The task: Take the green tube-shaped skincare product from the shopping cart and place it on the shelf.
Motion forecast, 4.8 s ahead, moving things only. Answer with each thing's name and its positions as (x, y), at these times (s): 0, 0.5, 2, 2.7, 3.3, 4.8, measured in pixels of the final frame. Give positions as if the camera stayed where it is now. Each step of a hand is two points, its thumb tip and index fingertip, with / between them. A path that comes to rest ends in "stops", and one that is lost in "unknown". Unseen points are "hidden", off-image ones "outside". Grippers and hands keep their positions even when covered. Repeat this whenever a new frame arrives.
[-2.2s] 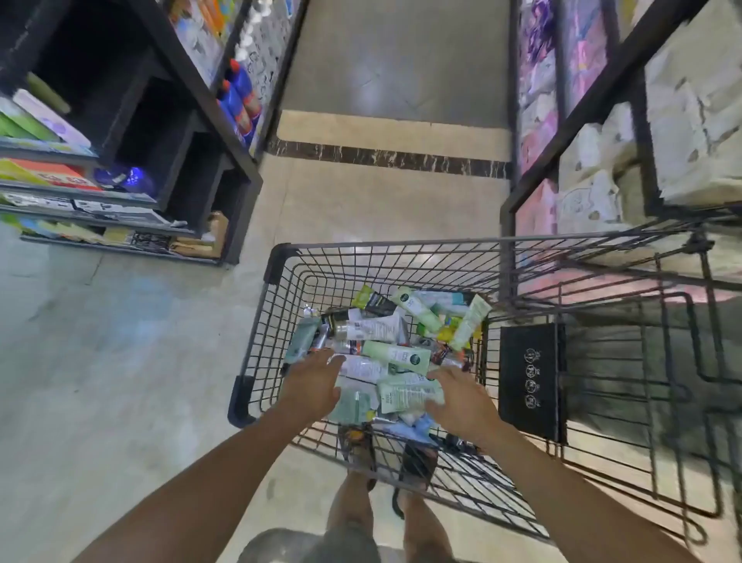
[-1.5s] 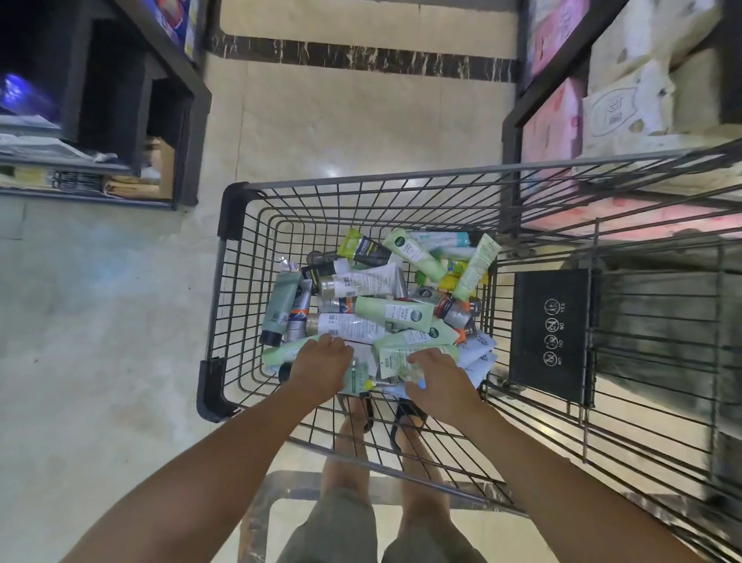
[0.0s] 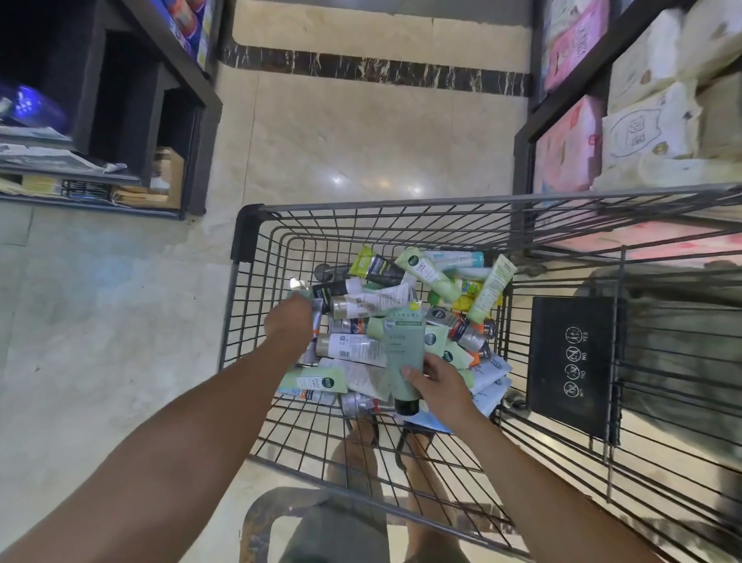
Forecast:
green tube with black cap: (405, 358) (408, 355) hidden hidden hidden outside
green tube with black cap: (300, 297) (298, 327) hidden hidden hidden outside

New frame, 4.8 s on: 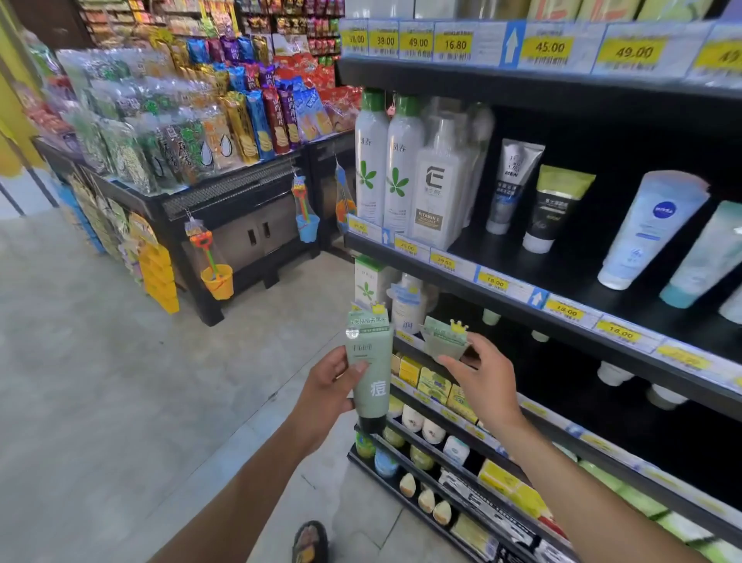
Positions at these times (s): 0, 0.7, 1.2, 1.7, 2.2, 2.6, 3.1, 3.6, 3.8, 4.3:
green tube with black cap: (445, 342) (452, 315) (451, 317) (450, 308) (447, 303) (447, 303) (447, 303) hidden hidden hidden
green tube with black cap: (370, 368) (358, 335) (359, 339) (356, 337) (360, 333) (394, 326) (427, 311) (430, 300) (430, 299) (426, 295)
left hand: (361, 365)/(367, 350) (351, 334)/(358, 323) (354, 340)/(362, 329) (352, 339)/(359, 327) (355, 338)/(364, 326) (393, 334)/(402, 325) (394, 339)/(403, 317) (382, 347)/(394, 320) (382, 347)/(394, 319) (380, 354)/(391, 324)
right hand: (442, 357)/(450, 336) (446, 329)/(459, 322) (433, 346)/(441, 340) (433, 330)/(446, 321) (436, 325)/(449, 321) (402, 354)/(405, 339) (433, 341)/(443, 326) (442, 333)/(451, 320) stops

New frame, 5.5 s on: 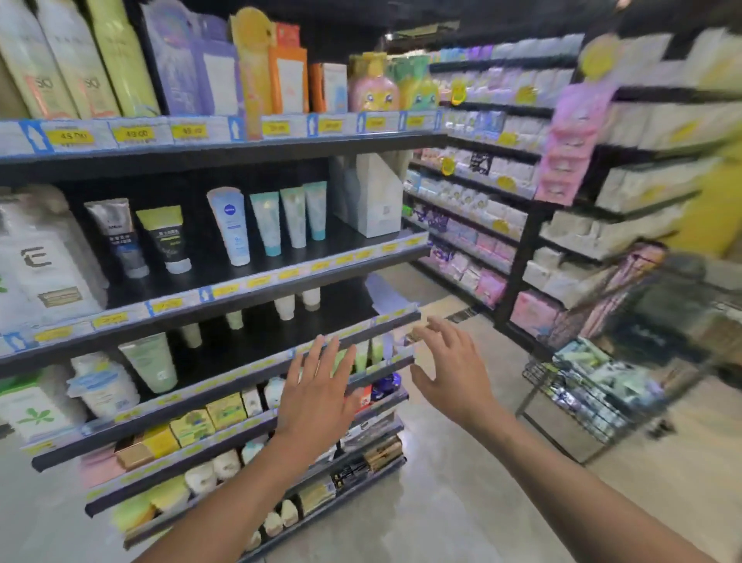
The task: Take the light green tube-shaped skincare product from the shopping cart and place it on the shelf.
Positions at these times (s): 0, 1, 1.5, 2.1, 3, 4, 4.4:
light green tube with round dark logo: hidden hidden hidden (612, 378) (612, 378) (616, 360) (606, 331)
light green tube with round dark logo: hidden hidden hidden (634, 386) (634, 386) (637, 371) (635, 353)
left hand: (366, 388)/(354, 351) (675, 361)/(672, 336) (715, 344)/(711, 325) (669, 320)/(657, 311) (617, 355)/(602, 348) (619, 363)/(607, 356) (616, 337)/(605, 330)
right hand: (422, 368)/(422, 331) outside outside (715, 330)/(709, 322) (650, 361)/(656, 365) (639, 363)/(645, 371) (637, 343)/(629, 345)

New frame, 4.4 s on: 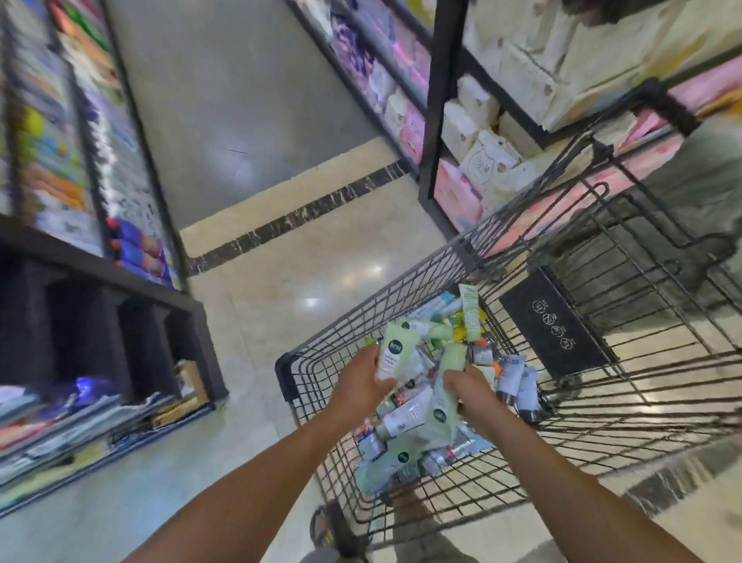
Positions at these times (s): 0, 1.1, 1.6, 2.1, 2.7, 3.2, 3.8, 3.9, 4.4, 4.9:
light green tube with round dark logo: (394, 356) outside outside outside outside outside outside outside outside outside
light green tube with round dark logo: (446, 389) outside outside outside outside outside outside outside outside outside
left hand: (393, 383)/(389, 357) outside outside outside outside outside outside outside outside outside
right hand: (444, 385)/(440, 374) outside outside outside outside outside outside outside outside outside

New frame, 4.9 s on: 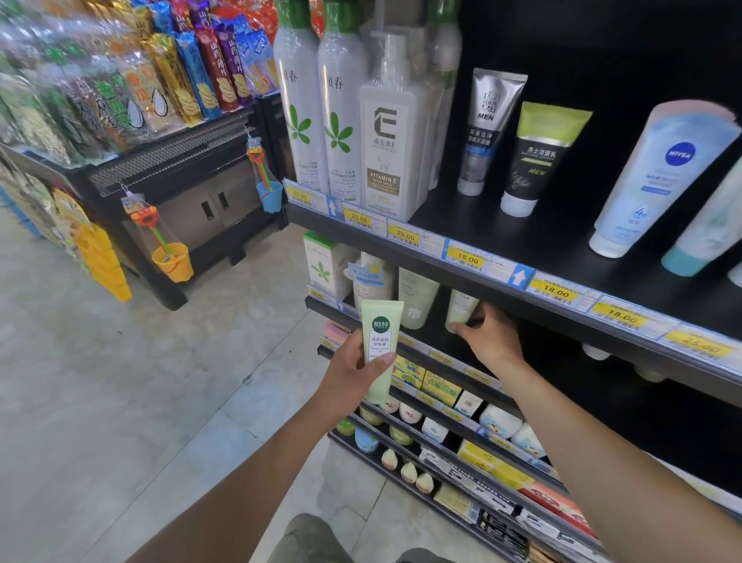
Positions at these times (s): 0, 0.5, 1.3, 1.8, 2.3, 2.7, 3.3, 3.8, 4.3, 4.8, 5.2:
light green tube with round dark logo: (379, 347) (391, 354) (469, 355) (458, 320) (456, 321) (455, 323) (444, 322) (444, 322) hidden hidden hidden
left hand: (395, 354)/(388, 336) (404, 360)/(400, 343) (447, 349)/(449, 330) (396, 377)/(406, 325) (394, 379)/(405, 326) (407, 371)/(404, 328) (415, 414)/(426, 358) outside/(706, 554) unknown
right hand: (449, 325)/(466, 313) (458, 337)/(467, 326) (456, 388)/(459, 361) (451, 340)/(458, 320) (446, 340)/(456, 325) (451, 345)/(460, 331) (498, 418)/(518, 392) outside unknown

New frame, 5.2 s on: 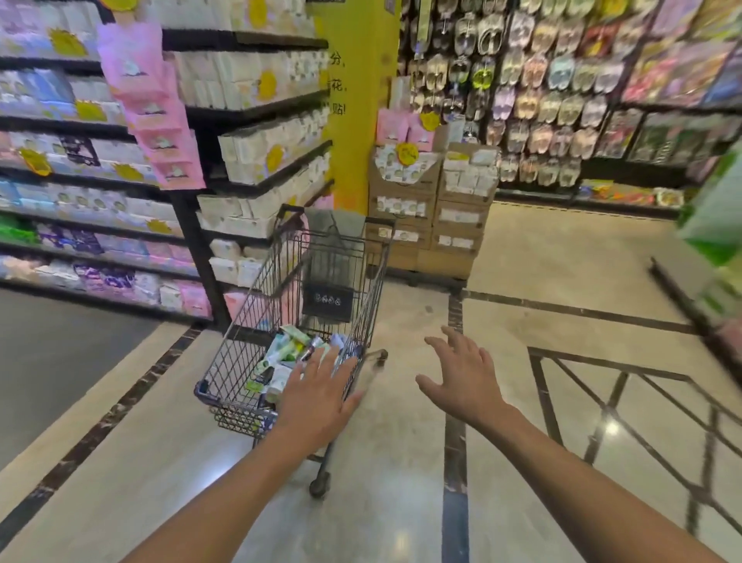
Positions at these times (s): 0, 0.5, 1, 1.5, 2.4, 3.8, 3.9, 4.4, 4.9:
light green tube with round dark logo: hidden (311, 412) (311, 412) (311, 412) hidden (298, 385) (294, 374) (273, 331) (270, 331)
light green tube with round dark logo: hidden hidden (323, 350) (323, 350) (322, 362) (316, 335) (316, 330) (302, 304) (287, 300)
left hand: (364, 384)/(352, 352) (357, 302)/(349, 292) (336, 265)/(326, 257) (305, 279)/(292, 280) (314, 384)/(303, 384) (297, 380)/(291, 383) (293, 370)/(289, 372) (269, 327)/(269, 329) (257, 324)/(260, 328)
right hand: (418, 375)/(428, 337) (400, 299)/(408, 275) (367, 254)/(367, 234) (322, 269)/(316, 256) (337, 349)/(323, 357) (304, 339)/(305, 335) (303, 335)/(304, 331) (289, 304)/(290, 307) (264, 300)/(268, 307)

